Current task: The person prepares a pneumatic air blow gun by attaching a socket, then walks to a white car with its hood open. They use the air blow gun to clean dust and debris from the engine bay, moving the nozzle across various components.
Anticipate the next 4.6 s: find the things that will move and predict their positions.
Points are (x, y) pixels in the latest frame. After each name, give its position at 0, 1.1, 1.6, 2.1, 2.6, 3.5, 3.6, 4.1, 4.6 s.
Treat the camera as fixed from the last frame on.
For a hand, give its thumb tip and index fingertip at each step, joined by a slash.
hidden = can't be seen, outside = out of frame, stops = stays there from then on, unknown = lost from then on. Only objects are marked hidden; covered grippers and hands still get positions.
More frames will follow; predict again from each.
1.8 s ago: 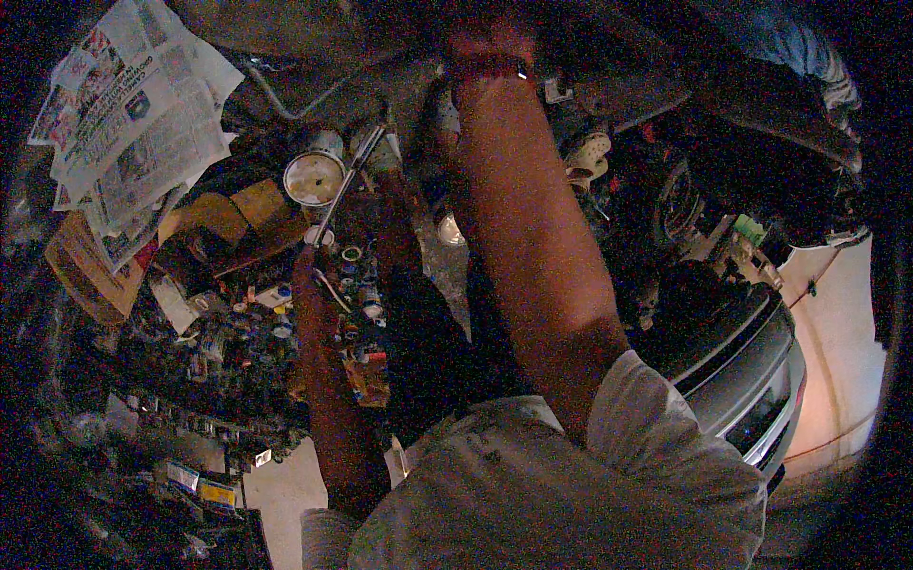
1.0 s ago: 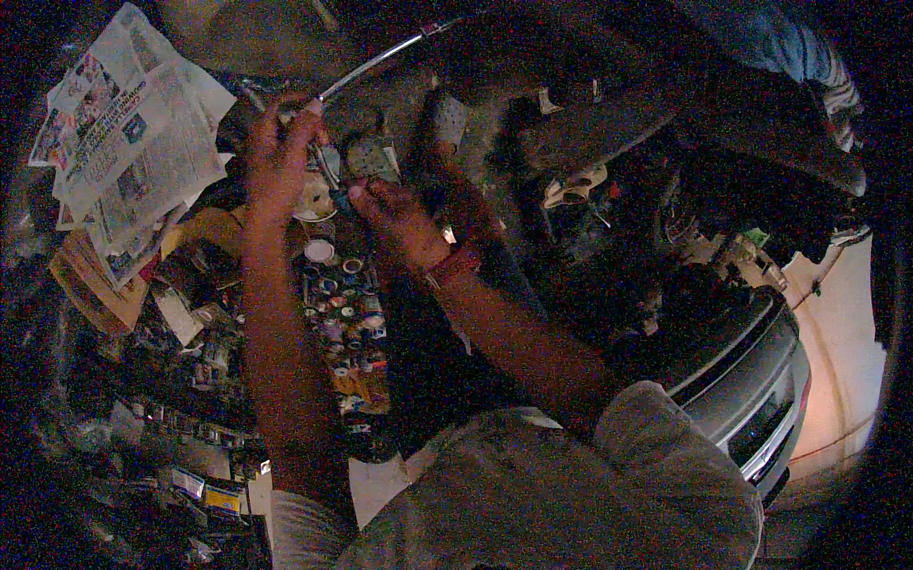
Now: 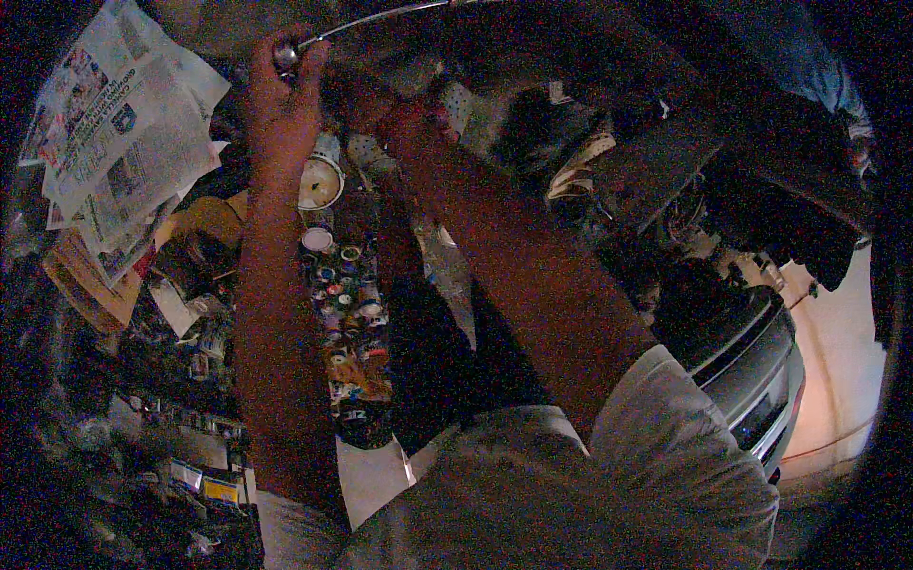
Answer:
ratchet wrench with extension bar: (302, 48) (294, 60) (294, 61) (292, 65) (298, 70) (299, 72) (299, 76) (305, 65) (298, 72)
left hand: (323, 47)/(300, 37) (293, 54)/(296, 56) (294, 67)/(295, 64) (290, 57)/(297, 58) (294, 74)/(297, 69) (292, 63)/(295, 74) (305, 70)/(300, 67) (305, 62)/(302, 65) (295, 55)/(295, 67)
right hand: (308, 118)/(324, 99) (302, 151)/(320, 144) (305, 157)/(314, 152) (310, 158)/(316, 150) (306, 158)/(320, 148) (291, 175)/(307, 160) (303, 162)/(320, 142) (303, 179)/(315, 150) (310, 197)/(314, 174)

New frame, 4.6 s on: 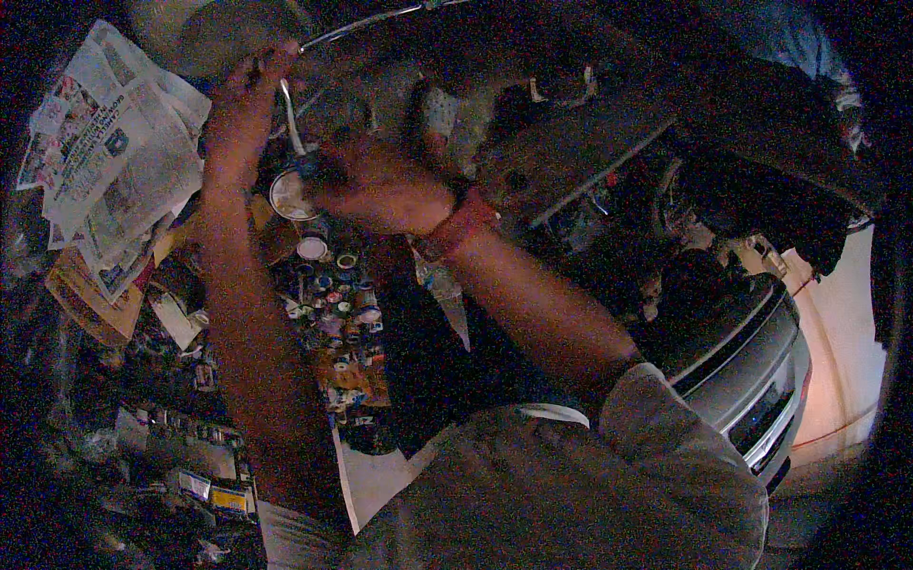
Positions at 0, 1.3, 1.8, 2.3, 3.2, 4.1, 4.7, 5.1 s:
ratchet wrench with extension bar: (291, 71) (305, 41) (274, 135) (330, 229) (350, 286) (554, 310) (432, 423) (471, 433)
left hand: (287, 55)/(288, 67) (313, 40)/(308, 45) (271, 148)/(257, 149) (332, 236)/(332, 235) (354, 305)/(363, 299) (549, 310)/(547, 306) (433, 426)/(434, 412) (474, 439)/(473, 427)
right hand: (308, 195)/(311, 172) (324, 151)/(333, 123) (413, 57)/(399, 56) unknown

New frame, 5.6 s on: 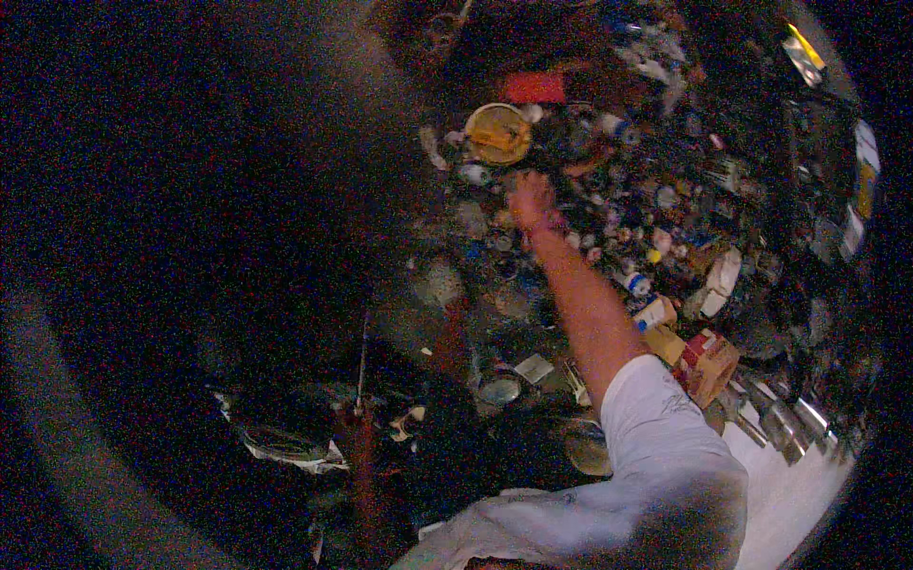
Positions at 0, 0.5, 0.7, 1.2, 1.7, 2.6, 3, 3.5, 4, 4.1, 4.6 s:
ratchet wrench with extension bar: (359, 390) (454, 488) (491, 518) (530, 533) (378, 482) outside outside hidden hidden hidden hidden
yellow air blow gun: (495, 140) (662, 260) (673, 468) (620, 556) (476, 459) outside outside hidden hidden hidden hidden
left hand: (376, 402)/(357, 397) (465, 492)/(445, 488) (500, 519)/(480, 513) (532, 542)/(520, 536) (386, 488)/(385, 483) outside outside outside outside outside unknown
right hand: (514, 194)/(523, 175) (635, 236)/(651, 212) (654, 453)/(675, 437) (607, 533)/(617, 524) (475, 463)/(492, 439) outside outside unknown

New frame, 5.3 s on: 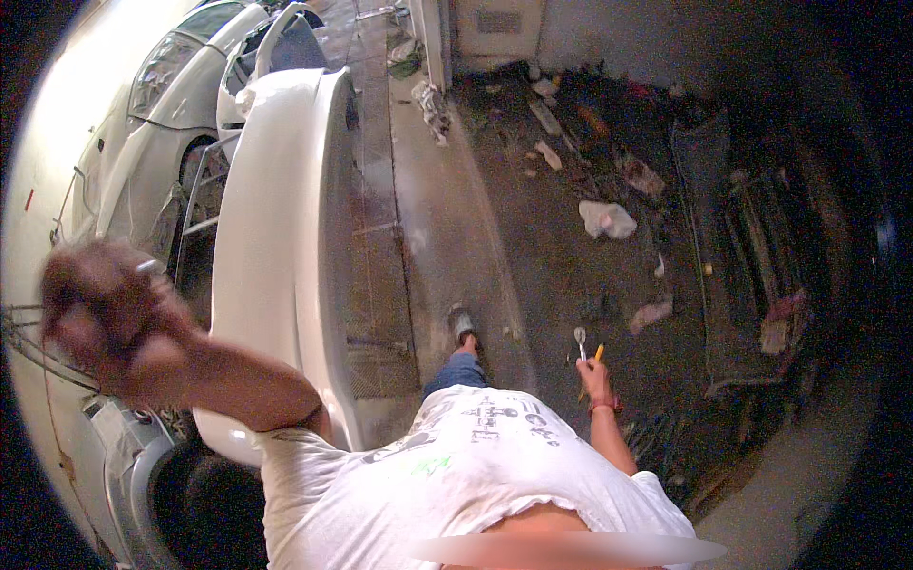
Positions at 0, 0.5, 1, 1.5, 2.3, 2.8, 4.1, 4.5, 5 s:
ratchet wrench with extension bar: (581, 343) (571, 237) (556, 159) (483, 80) (389, 14) outside outside outside outside
yellow air blow gun: (596, 358) (589, 242) (574, 158) (501, 71) (401, 8) outside outside outside outside
handful of chrome sockets: (146, 266) hidden hidden hidden (324, 7) outside outside outside outside
left hand: (68, 321)/(73, 276) outside outside outside (320, 5)/(322, 5) outside outside outside outside
right hand: (578, 363)/(582, 372) (601, 359)/(609, 370) (560, 169)/(569, 173) (489, 81)/(500, 85) (391, 11)/(400, 17) outside outside outside outside

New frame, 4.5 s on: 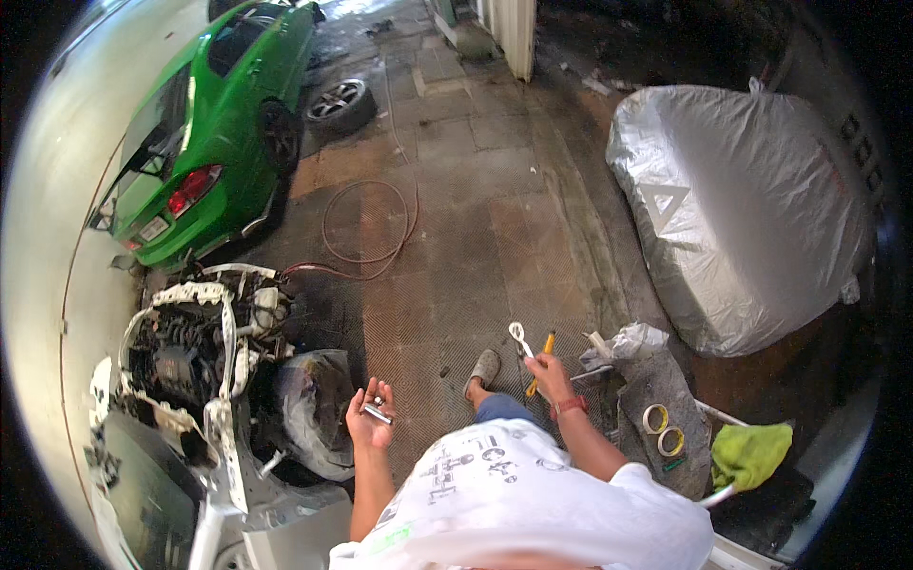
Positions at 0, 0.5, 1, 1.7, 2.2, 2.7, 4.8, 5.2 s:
ratchet wrench with extension bar: (521, 339) (549, 155) (587, 92) (601, 32) (619, 32) (613, 21) outside outside
yellow air blow gun: (545, 355) (565, 169) (596, 101) (610, 37) (626, 36) (619, 22) outside outside
handful of chrome sockets: (377, 410) (444, 195) (515, 66) (558, 32) (564, 23) (562, 20) outside outside
left hand: (358, 389)/(372, 380) (431, 183)/(447, 180) (508, 58)/(526, 63) (553, 30)/(561, 34) (565, 23)/(565, 27) (559, 20)/(561, 23) outside outside
right hand: (528, 357)/(533, 365) (561, 165)/(557, 178) (592, 97)/(589, 106) (608, 35)/(606, 40) (621, 32)/(622, 40) (614, 20)/(615, 24) outside outside

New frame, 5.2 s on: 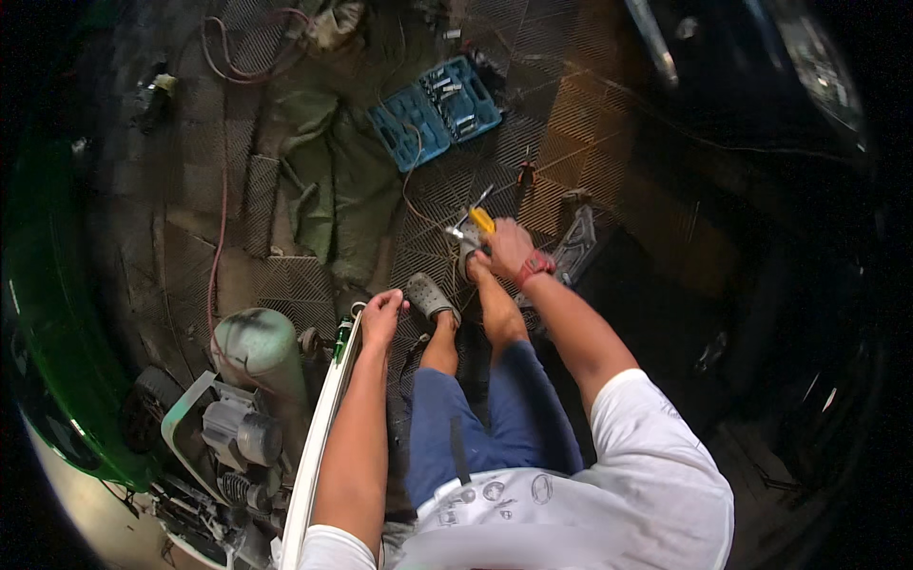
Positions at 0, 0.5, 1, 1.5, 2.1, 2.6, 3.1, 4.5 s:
ratchet wrench with extension bar: (461, 231) (470, 154) (451, 162) (451, 162) (451, 162) hidden hidden hidden
yellow air blow gun: (484, 222) (492, 160) (504, 189) (512, 212) (453, 223) (123, 286) (25, 308) (84, 419)
handful of chrome sockets: (403, 307) (429, 198) (450, 119) (455, 111) (455, 111) hidden hidden hidden
small metal air fitting: hidden hidden hidden hidden (506, 251) (92, 190) hidden (68, 406)
left hand: (397, 288)/(400, 291) (437, 142)/(435, 148) (446, 117)/(440, 116) (445, 260)/(450, 255) (458, 275)/(444, 252) (132, 318)/(144, 278) (33, 329)/(31, 303) (85, 427)/(87, 417)
right hand: (480, 256)/(487, 243) (471, 175)/(482, 173) (486, 203)/(491, 199) (509, 218)/(515, 198) (499, 209)/(463, 212) (71, 121)/(92, 148) unknown

